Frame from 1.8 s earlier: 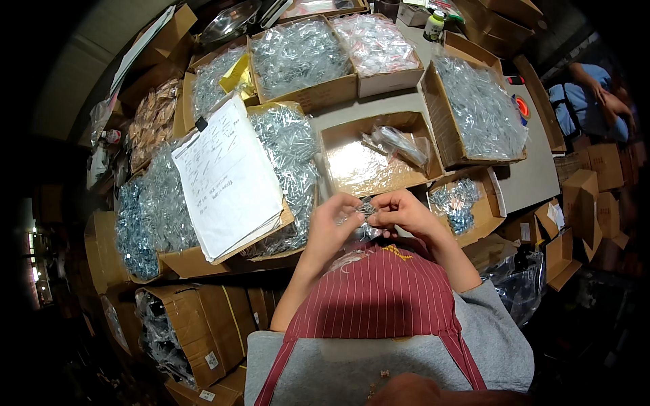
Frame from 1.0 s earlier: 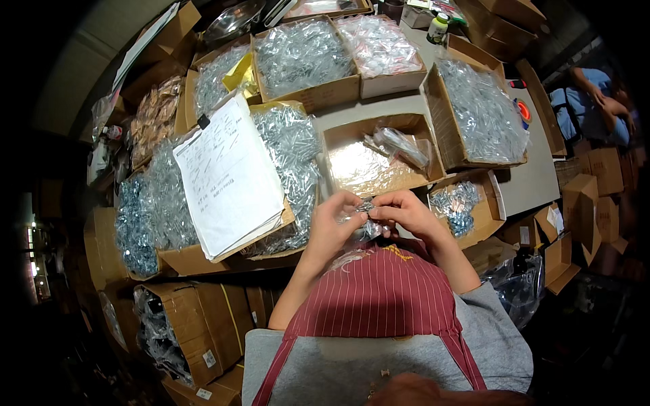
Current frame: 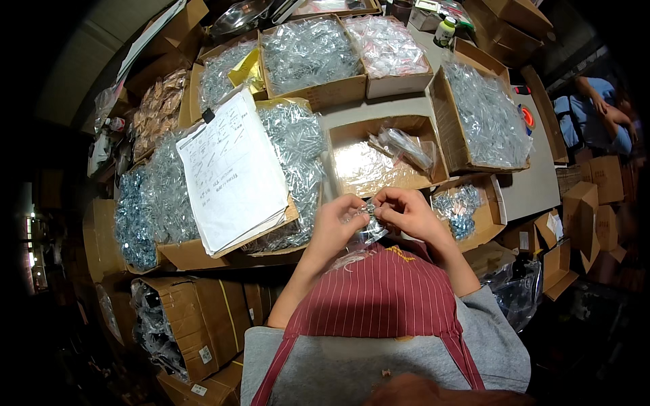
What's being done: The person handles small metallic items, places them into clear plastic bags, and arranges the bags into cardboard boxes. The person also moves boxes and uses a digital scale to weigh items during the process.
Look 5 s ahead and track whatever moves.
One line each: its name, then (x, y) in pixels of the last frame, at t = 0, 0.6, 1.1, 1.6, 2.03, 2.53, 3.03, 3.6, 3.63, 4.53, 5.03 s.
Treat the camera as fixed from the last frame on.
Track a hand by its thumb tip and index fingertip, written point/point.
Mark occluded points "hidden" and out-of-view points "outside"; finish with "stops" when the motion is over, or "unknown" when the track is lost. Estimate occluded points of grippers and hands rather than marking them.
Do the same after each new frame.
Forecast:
clear bag of small metal nuts: (370, 222) (369, 224) (369, 225) (370, 227) (371, 228) (370, 228) (422, 169) (492, 208) (492, 206) (454, 222) (454, 222)
left hand: (367, 218)/(364, 213) (367, 219)/(365, 214) (369, 219)/(366, 214) (370, 222)/(367, 215) (369, 225)/(367, 216) (368, 223)/(368, 210) (347, 206)/(349, 194) (345, 206)/(348, 194) (345, 206)/(347, 194) (349, 203)/(351, 188) (356, 203)/(361, 192)
right hand: (379, 212)/(377, 207) (378, 214)/(379, 209) (378, 209)/(378, 210) (375, 208)/(379, 210) (375, 207)/(377, 210) (374, 207)/(376, 206) (433, 158)/(428, 163) (490, 183)/(490, 172) (494, 183)/(494, 172) (387, 158)/(383, 133) (387, 167)/(387, 161)

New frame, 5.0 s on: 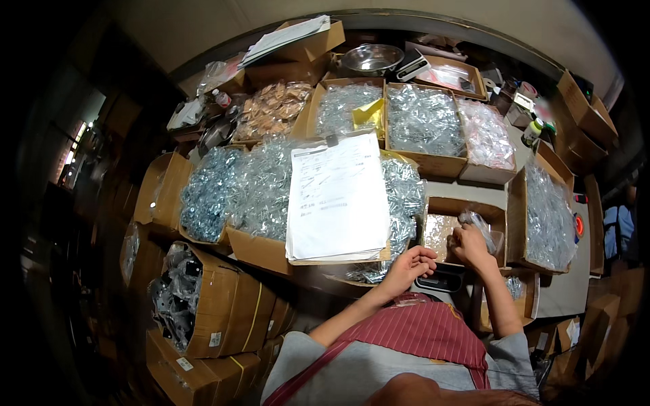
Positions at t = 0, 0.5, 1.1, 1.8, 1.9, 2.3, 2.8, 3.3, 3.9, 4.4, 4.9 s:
small clear packet of metal pins: hidden hidden hidden hidden hidden (447, 241) (442, 258) (439, 252) (438, 252) (437, 256) (441, 257)
clear zip bag of dark parts: (478, 227) (473, 223) (465, 234) (478, 234) stops
left hand: (428, 264)/(435, 256) (429, 263)/(434, 253) (429, 264)/(434, 254) (429, 265)/(434, 255) (428, 266)/(434, 256) (436, 261)/(438, 246) (435, 261)/(435, 259) (433, 253)/(434, 251) (427, 251)/(427, 254) (430, 257)/(428, 258) (430, 256)/(435, 255)
right hand: (457, 243)/(459, 237) (483, 227)/(486, 213) (472, 244)/(474, 233) (444, 233)/(452, 217) (444, 235)/(452, 222) (452, 244)/(452, 236) (445, 258)/(446, 259) (445, 250)/(447, 251) (457, 243)/(448, 250) (448, 255)/(444, 252) (455, 254)/(451, 251)

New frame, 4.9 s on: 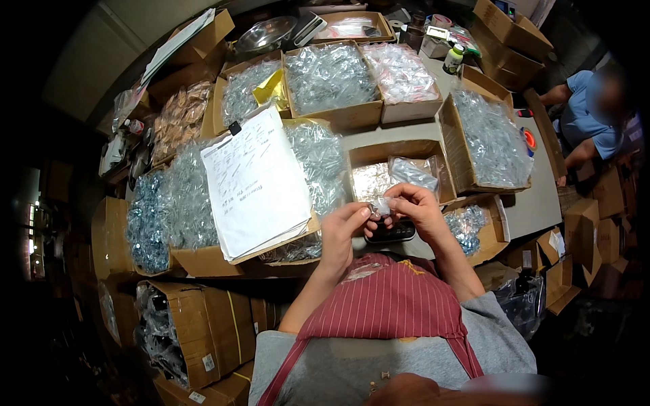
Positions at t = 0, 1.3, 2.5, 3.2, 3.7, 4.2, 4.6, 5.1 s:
small clear packet of metal pins: (379, 208) (389, 193) hidden hidden hidden hidden hidden hidden
clear zip bag of dark parts: (413, 174) (403, 172) (385, 204) (405, 214) (400, 214) stops
left hand: (365, 211)/(371, 208) (351, 212)/(357, 205) (380, 213)/(367, 191) (383, 230)/(377, 204) (386, 228)/(376, 202) (385, 221)/(377, 200) (384, 222)/(378, 202) (385, 217)/(379, 202)
right hand: (391, 201)/(386, 199) (415, 183)/(414, 168) (388, 227)/(387, 197) (398, 221)/(393, 204) (392, 221)/(388, 206) (389, 219)/(385, 204) (386, 227)/(386, 207) (389, 220)/(386, 204)

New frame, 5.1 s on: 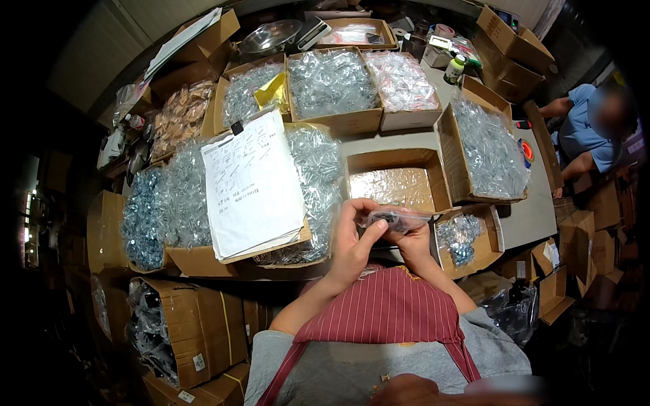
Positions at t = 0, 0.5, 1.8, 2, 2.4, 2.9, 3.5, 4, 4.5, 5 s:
clear zip bag of dark parts: (395, 220) (397, 220) (395, 226) (395, 228) (398, 225) (398, 223) (382, 220) (380, 244) (376, 227) (379, 233)
left hand: (382, 223)/(375, 209) (374, 218)/(377, 206) (380, 231)/(379, 213) (382, 235)/(381, 215) (385, 236)/(383, 213) (388, 231)/(385, 209) (375, 214)/(370, 201) (382, 227)/(379, 230) (375, 226)/(378, 236) (377, 229)/(379, 240)
right hand: (385, 227)/(383, 211) (380, 232)/(383, 214) (386, 229)/(383, 214) (387, 228)/(383, 215) (387, 229)/(384, 217) (383, 233)/(383, 215) (403, 223)/(403, 221) (377, 233)/(382, 239) (389, 224)/(391, 235) (390, 228)/(393, 226)

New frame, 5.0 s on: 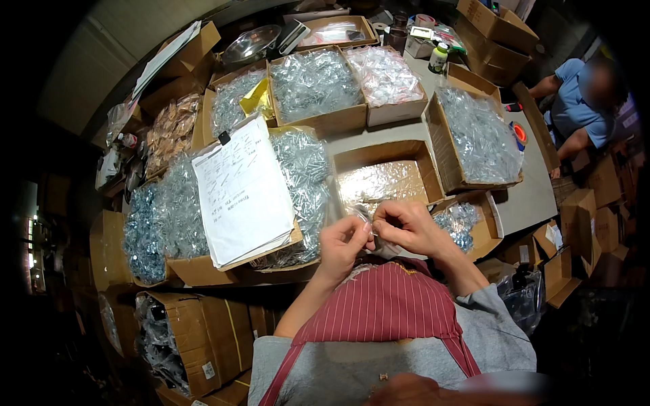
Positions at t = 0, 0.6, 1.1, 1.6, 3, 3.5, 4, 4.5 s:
clear zip bag of dark parts: (370, 229) (365, 219) (377, 236) (377, 230) (391, 218) (393, 224) (395, 219) (390, 219)
left hand: (367, 226)/(370, 236) (353, 230)/(359, 240) (363, 223)/(355, 214) (364, 217)/(357, 211) (368, 243)/(394, 229) (371, 243)/(399, 231) (370, 241)/(400, 226) (374, 238)/(400, 221)
right hand: (379, 223)/(383, 221) (363, 245)/(355, 212) (379, 227)/(373, 215) (377, 233)/(365, 205) (397, 225)/(387, 211) (390, 224)/(389, 214) (389, 222)/(387, 211) (383, 221)/(383, 213)

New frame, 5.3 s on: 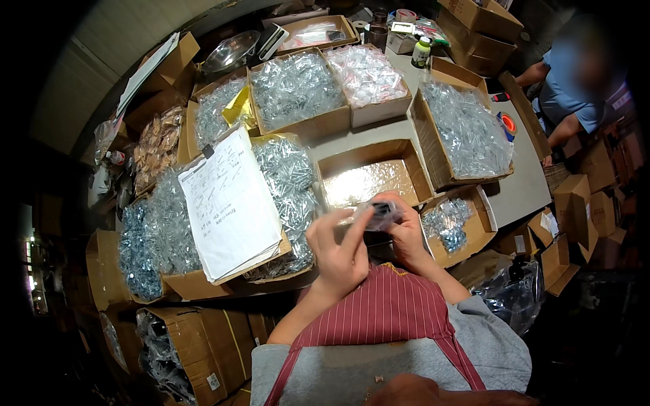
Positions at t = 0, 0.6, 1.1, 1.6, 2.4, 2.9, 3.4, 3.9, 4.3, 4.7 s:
clear zip bag of dark parts: (377, 214) (387, 198) (377, 206) (368, 232) (358, 230) (357, 237) (357, 236) (380, 235) (363, 206) (366, 226)
left hand: (355, 238)/(366, 209) (374, 232)/(361, 208) (350, 220)/(346, 200) (350, 231)/(350, 226) (348, 225)/(346, 221) (350, 231)/(349, 228) (330, 222)/(330, 223) (361, 243)/(363, 236) (339, 231)/(332, 211) (355, 236)/(354, 218)
right hand: (380, 220)/(375, 206) (384, 197)/(378, 184) (376, 221)/(377, 193) (384, 241)/(385, 232) (371, 230)/(371, 223) (363, 230)/(364, 224) (384, 236)/(386, 230) (384, 206)/(365, 233) (368, 222)/(356, 204) (380, 228)/(361, 205)

